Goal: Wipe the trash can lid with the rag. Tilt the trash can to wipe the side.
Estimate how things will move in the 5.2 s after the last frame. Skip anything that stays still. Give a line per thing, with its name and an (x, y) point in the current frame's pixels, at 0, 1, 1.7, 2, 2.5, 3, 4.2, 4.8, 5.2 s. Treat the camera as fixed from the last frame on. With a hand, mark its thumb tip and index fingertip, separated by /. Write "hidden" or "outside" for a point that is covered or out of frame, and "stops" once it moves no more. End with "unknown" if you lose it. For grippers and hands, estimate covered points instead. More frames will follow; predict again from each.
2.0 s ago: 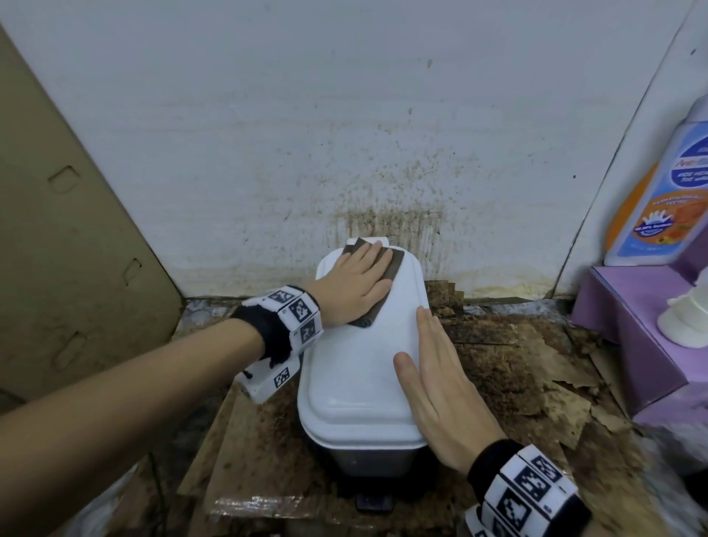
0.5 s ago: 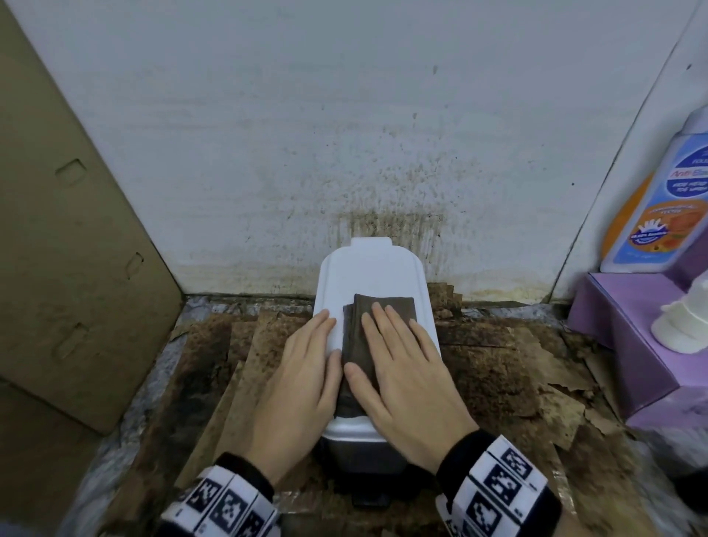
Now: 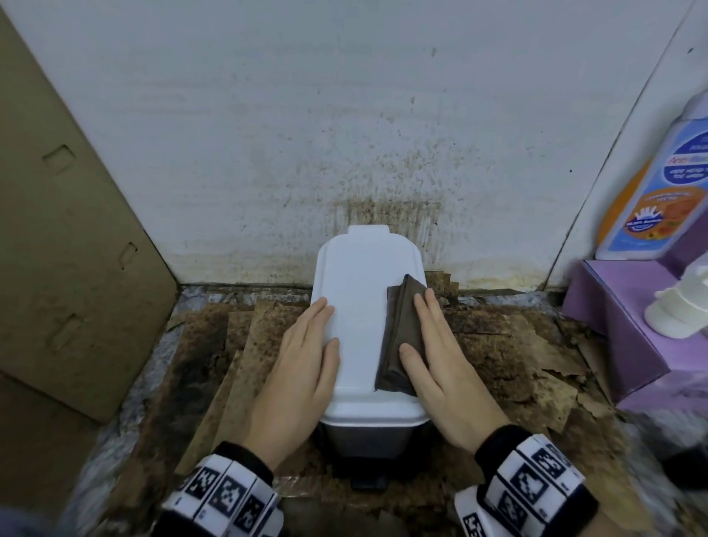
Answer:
gray trash can with white lid: (368, 343) (368, 343) (346, 350) (329, 347) (314, 346) (307, 342) stops
dark brown folded rag: (400, 334) (425, 332) (400, 332) (379, 338) (345, 341) (319, 343) (338, 370) (334, 367) (342, 373)
left hand: (334, 337)/(331, 300) (333, 340)/(330, 302) (359, 323)/(357, 296) (343, 329)/(326, 281) (310, 330)/(303, 283) (283, 329)/(276, 285) (284, 331)/(268, 283) (289, 330)/(273, 282) (279, 331)/(266, 284)
right hand: (402, 343)/(417, 291) (424, 329)/(436, 295) (404, 330)/(395, 301) (386, 327)/(373, 303) (355, 335)/(349, 304) (320, 350)/(326, 315) (348, 375)/(348, 343) (340, 370)/(341, 336) (351, 380)/(350, 347)

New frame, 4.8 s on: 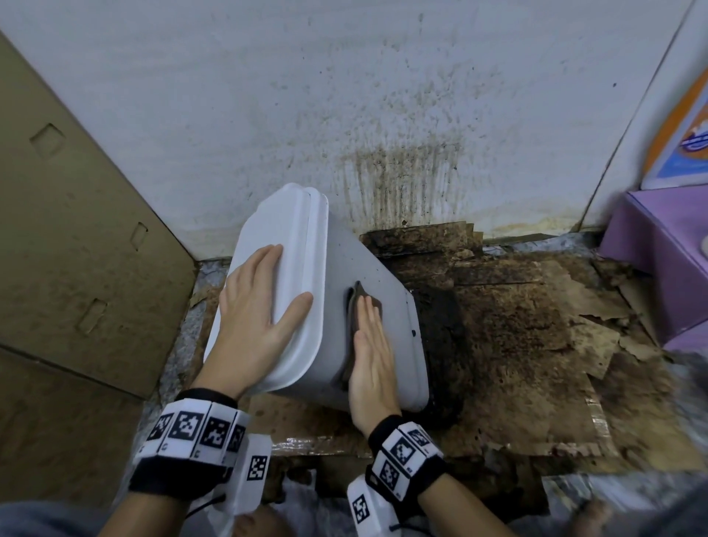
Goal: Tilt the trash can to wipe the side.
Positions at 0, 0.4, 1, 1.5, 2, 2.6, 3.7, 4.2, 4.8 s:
gray trash can with white lid: (324, 307) (321, 307) (317, 311) (313, 309) (314, 311) (313, 309) (308, 310) stops
dark brown folded rag: (357, 330) (367, 335) (389, 351) (335, 333) (398, 355) (337, 336) (321, 266) (376, 295) (328, 272)
left hand: (304, 295)/(283, 246) (294, 297)/(275, 248) (285, 295)/(267, 251) (280, 298)/(262, 253) stops
right hand: (364, 333)/(362, 297) (376, 341)/(373, 308) (393, 347)/(394, 321) (346, 336)/(341, 298) (403, 360)/(406, 334) (343, 344)/(344, 304) (316, 269)/(321, 236) (376, 300)/(381, 276) (323, 275)/(330, 243)

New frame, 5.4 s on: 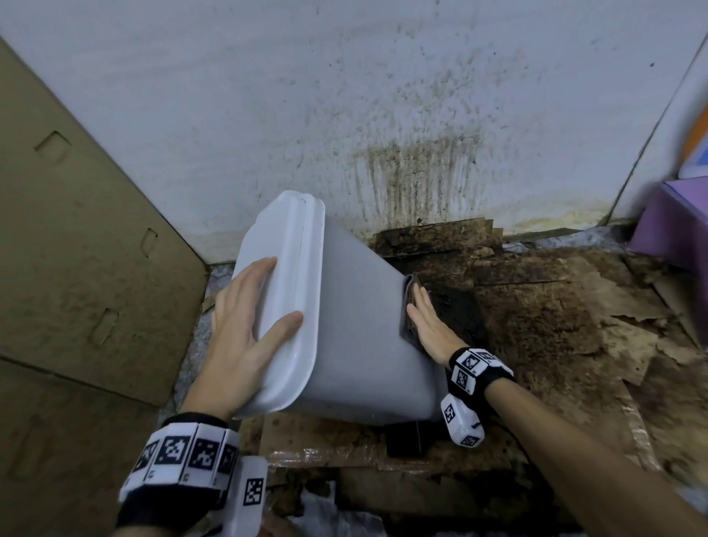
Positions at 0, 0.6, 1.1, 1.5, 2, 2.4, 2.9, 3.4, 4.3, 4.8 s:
dark brown folded rag: (410, 310) (351, 282) (404, 317) (356, 312) (383, 344) (415, 356) (352, 335) (419, 361) (342, 334) (415, 362)
right hand: (408, 308)/(414, 287) (350, 279)/(354, 250) (404, 315)/(407, 291) (359, 311)/(358, 275) (393, 351)/(389, 316) (416, 360)/(418, 331) (360, 340)/(358, 300) (423, 366)/(427, 339) (349, 342)/(349, 298) (423, 368)/(419, 337)

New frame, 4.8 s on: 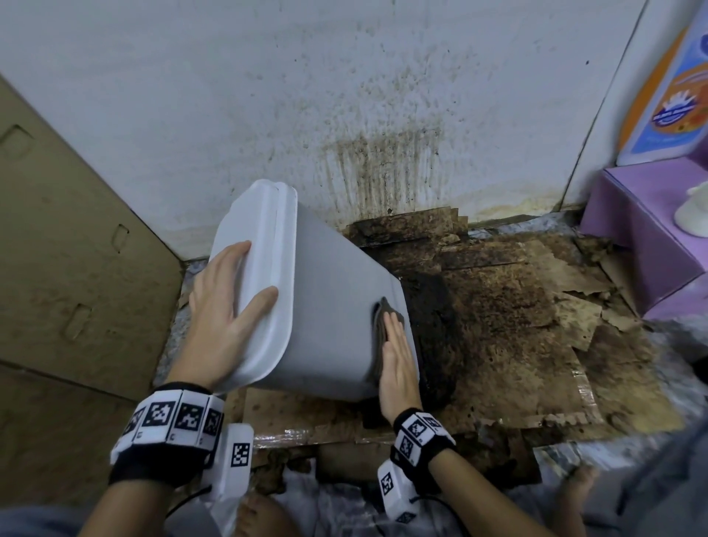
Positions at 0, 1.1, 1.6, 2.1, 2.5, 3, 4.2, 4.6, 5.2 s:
dark brown folded rag: (384, 337) (356, 328) (364, 325) (315, 309) (377, 327) (380, 323) (306, 247) (305, 212) (297, 293)
left hand: (268, 288)/(249, 244) (267, 286)/(249, 243) (267, 286)/(249, 243) (271, 286)/(252, 243) (268, 287)/(251, 243) (267, 287)/(251, 243) (273, 270)/(271, 231) (281, 277)/(270, 235) (283, 283)/(269, 237)
right hand: (391, 342)/(388, 314) (367, 335)/(362, 302) (365, 332)/(368, 301) (320, 326)/(321, 285) (377, 337)/(381, 308) (371, 331)/(382, 305) (300, 244)/(310, 215) (295, 196)/(307, 179) (292, 305)/(305, 259)

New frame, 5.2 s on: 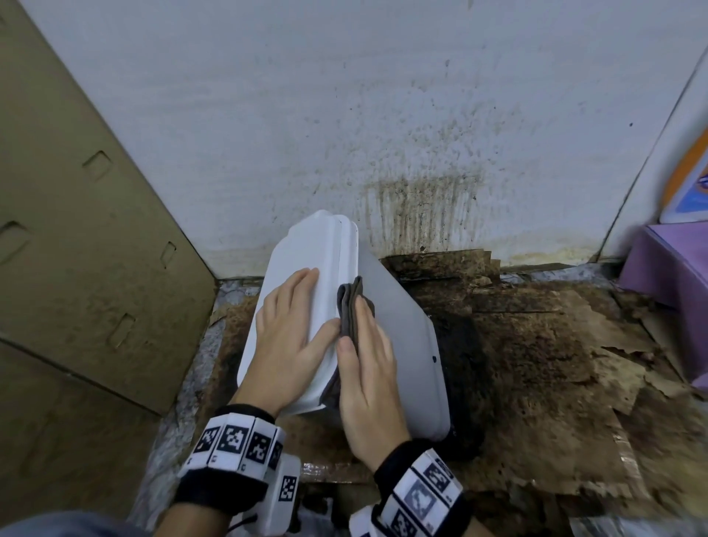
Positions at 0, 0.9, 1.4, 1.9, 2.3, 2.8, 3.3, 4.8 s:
gray trash can with white lid: (348, 330) (384, 328) (419, 331) (422, 333) (420, 331) (419, 330) (418, 327) (415, 321)
dark brown folded rag: (347, 330) (429, 300) (488, 299) (493, 307) (490, 316) (497, 255) (493, 232) (530, 251)
left hand: (335, 319)/(320, 271) (406, 287)/(399, 260) (387, 301)/(359, 295) (404, 301)/(373, 294) (399, 291)/(380, 277) (379, 314)/(348, 322) (382, 325)/(362, 326) (359, 307)/(326, 295)
right hand: (344, 342)/(356, 296) (420, 298)/(436, 261) (454, 303)/(481, 265) (446, 315)/(490, 277) (441, 317)/(502, 291) (470, 246)/(505, 224) (458, 235)/(481, 211) (536, 253)/(536, 238)

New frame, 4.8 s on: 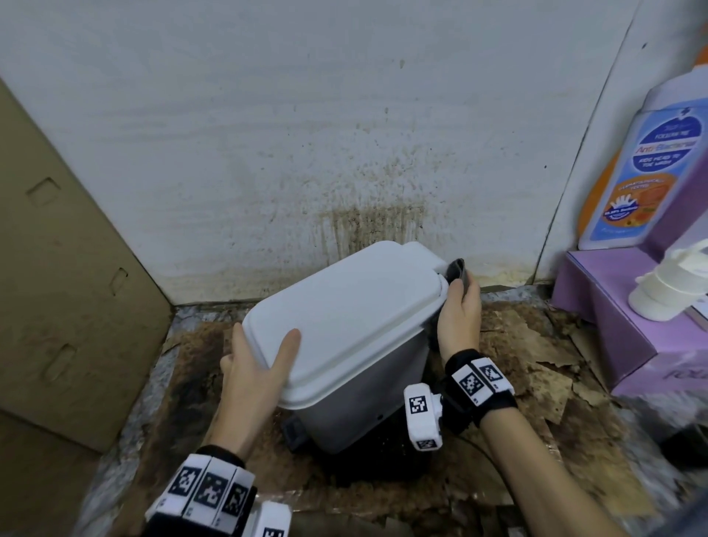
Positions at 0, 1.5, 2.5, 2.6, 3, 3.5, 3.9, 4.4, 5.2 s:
gray trash can with white lid: (352, 343) (371, 344) (310, 340) (305, 339) (300, 335) (293, 331) stops
dark brown folded rag: (456, 277) (488, 298) (369, 300) (366, 297) (340, 310) (333, 317) (325, 316) (344, 324) (320, 306)
left hand: (294, 331)/(268, 321) (285, 296)/(271, 280) (316, 282)/(308, 242) (304, 278)/(298, 240) (298, 280)/(293, 243) (284, 279)/(280, 242) (285, 279)/(281, 243) (276, 278)/(274, 241) (286, 279)/(282, 242)
right hand: (459, 278)/(461, 265) (496, 306)/(496, 289) (380, 263)/(370, 254) (383, 265)/(374, 254) (351, 280)/(347, 260) (338, 306)/(337, 274) (333, 309)/(334, 275) (355, 318)/(358, 289) (336, 292)/(339, 265)

